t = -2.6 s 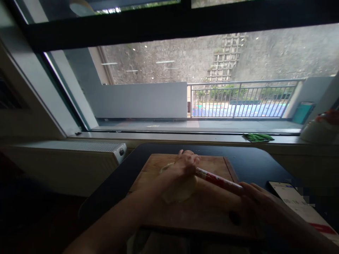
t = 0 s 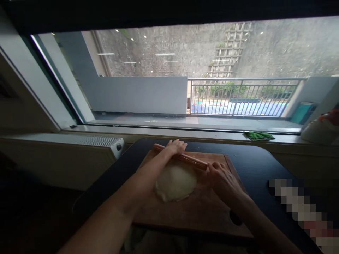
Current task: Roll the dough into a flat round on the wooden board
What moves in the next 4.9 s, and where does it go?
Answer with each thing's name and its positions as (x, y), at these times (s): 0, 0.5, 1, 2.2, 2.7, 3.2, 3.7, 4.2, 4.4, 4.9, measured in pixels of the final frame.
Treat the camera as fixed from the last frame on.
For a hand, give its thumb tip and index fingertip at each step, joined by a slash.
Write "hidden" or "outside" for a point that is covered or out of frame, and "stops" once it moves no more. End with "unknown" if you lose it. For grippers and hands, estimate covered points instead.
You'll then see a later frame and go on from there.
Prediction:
wooden rolling pin with red and white label: (188, 159) (188, 161) (183, 166) (190, 158) (192, 154) (191, 155) (197, 156) (199, 164) (200, 160) (185, 160)
flat round of pale dough: (176, 181) (176, 181) (176, 181) (176, 181) (176, 181) (176, 181) (176, 185) (177, 184) (176, 182) (171, 189)
left hand: (184, 148)/(186, 149) (186, 150)/(188, 149) (179, 155)/(180, 152) (194, 151)/(196, 152) (196, 147)/(196, 147) (191, 143)/(192, 145) (186, 165)/(190, 164) (183, 167)/(185, 169) (177, 169)/(179, 171) (171, 154)/(175, 150)
right hand: (209, 171)/(207, 172) (204, 169)/(200, 167) (203, 176)/(195, 171) (200, 164)/(196, 162) (199, 165)/(197, 161) (200, 164)/(195, 159) (206, 166)/(200, 158) (209, 174)/(205, 171) (209, 175)/(204, 171) (204, 168)/(199, 168)

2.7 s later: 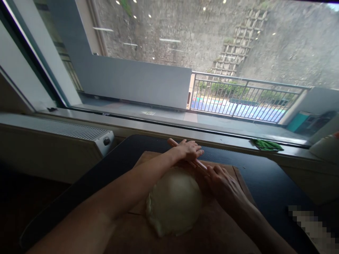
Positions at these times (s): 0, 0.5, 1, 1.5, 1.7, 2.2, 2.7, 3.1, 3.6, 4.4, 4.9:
wooden rolling pin with red and white label: (197, 162) (197, 165) (204, 168) (207, 179) (209, 174) (191, 174) (178, 182) (174, 175) (170, 172) (137, 188) (137, 189)
flat round of pale dough: (174, 201) (174, 201) (176, 203) (177, 203) (177, 201) (170, 213) stops
left hand: (203, 154)/(201, 153) (198, 149)/(198, 151) (191, 178)/(195, 176) (188, 183)/(189, 185) (181, 186)/(183, 188) (174, 164)/(179, 158) (162, 170)/(166, 163) (166, 164)/(167, 160) (161, 162)/(161, 156) (111, 212)/(119, 196) (115, 211)/(120, 196)
right hand: (207, 179)/(203, 173) (209, 180)/(201, 171) (216, 182)/(208, 170) (221, 195)/(214, 189) (220, 197)/(214, 189) (214, 188)/(207, 185) (206, 199)/(195, 183) (191, 197)/(183, 179) (187, 184)/(184, 177) (145, 167)/(148, 161) (141, 171)/(145, 165)

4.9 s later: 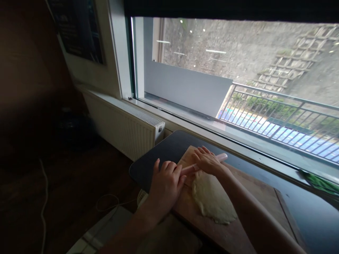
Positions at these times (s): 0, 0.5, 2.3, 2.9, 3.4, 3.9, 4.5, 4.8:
wooden rolling pin with red and white label: (192, 169) (192, 172) (177, 187) (178, 193) (176, 189) (169, 184) (181, 183) (194, 185)
flat round of pale dough: (214, 198) (214, 198) (214, 198) (214, 198) (214, 198) (214, 198) (219, 195) (224, 200)
right hand: (194, 157)/(193, 154) (193, 157)/(192, 154) (180, 149)/(182, 141) (174, 154)/(177, 143) (176, 154)/(179, 146) (211, 166)/(212, 165) (221, 172)/(225, 178) (244, 176)/(250, 188)

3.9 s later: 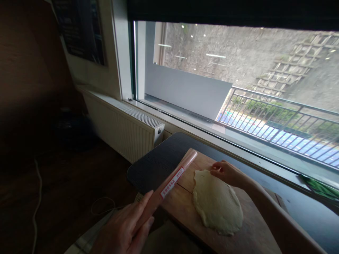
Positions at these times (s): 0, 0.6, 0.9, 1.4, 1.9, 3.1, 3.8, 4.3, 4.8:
wooden rolling pin with red and white label: (168, 188) (181, 188) (193, 189) (190, 178) (192, 179) (196, 187) (203, 179) (206, 177) (264, 191)
flat round of pale dough: (217, 202) (221, 201) (225, 206) stops
left hand: (149, 220)/(152, 193) (156, 220)/(163, 195) (172, 214)/(179, 190) (169, 195)/(178, 180) (180, 188)/(184, 177) (180, 201)/(184, 185) (190, 185)/(192, 175) (195, 183)/(197, 176) (233, 187)/(230, 176)
right hand: (211, 169)/(212, 168) (221, 176)/(226, 182) (245, 180)/(251, 193) (212, 164)/(208, 161) (213, 162)/(209, 159) (206, 159)/(205, 151) (244, 179)/(237, 176) unknown

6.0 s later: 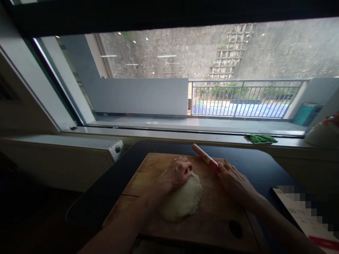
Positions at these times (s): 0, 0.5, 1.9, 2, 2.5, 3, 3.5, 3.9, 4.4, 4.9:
wooden rolling pin with red and white label: (213, 164) (213, 165) (212, 165) (212, 165) (210, 164) (210, 164) (211, 164) (211, 165) (207, 171) (203, 174)
left hand: (188, 170)/(191, 172) (194, 173)/(195, 176) (190, 169)/(190, 170) (188, 168)/(187, 170) (189, 174)/(189, 172) (189, 172)/(189, 176) (188, 176)/(191, 172) (186, 171)/(187, 170) (187, 170)/(186, 174) (196, 156)/(194, 153)
right hand: (221, 173)/(217, 166) (221, 174)/(216, 165) (221, 174)/(216, 167) (221, 174)/(216, 167) (222, 175)/(215, 168) (222, 175)/(216, 167) (221, 175)/(216, 167) (221, 175)/(214, 166) (220, 182)/(213, 177) (220, 188)/(207, 175)

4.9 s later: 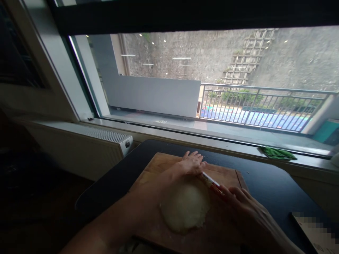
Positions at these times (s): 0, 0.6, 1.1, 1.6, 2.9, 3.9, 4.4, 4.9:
wooden rolling pin with red and white label: (212, 183) (215, 189) (216, 192) (212, 199) (226, 179) (225, 178) (203, 187) (201, 188)
flat round of pale dough: (184, 203) (184, 203) (184, 203) (184, 203) (185, 211) (185, 190) (182, 195) (182, 195)
left hand: (206, 162)/(204, 158) (207, 164)/(203, 161) (206, 165)/(202, 161) (201, 169)/(198, 161) (188, 181)/(187, 178) (184, 177)/(186, 166) (175, 160)/(178, 149) (186, 163)/(189, 162)
right hand: (231, 202)/(218, 186) (237, 213)/(222, 190) (241, 225)/(222, 200) (238, 236)/(225, 209) (238, 197)/(233, 187) (237, 197)/(232, 187) (230, 207)/(219, 192) (224, 213)/(209, 193)

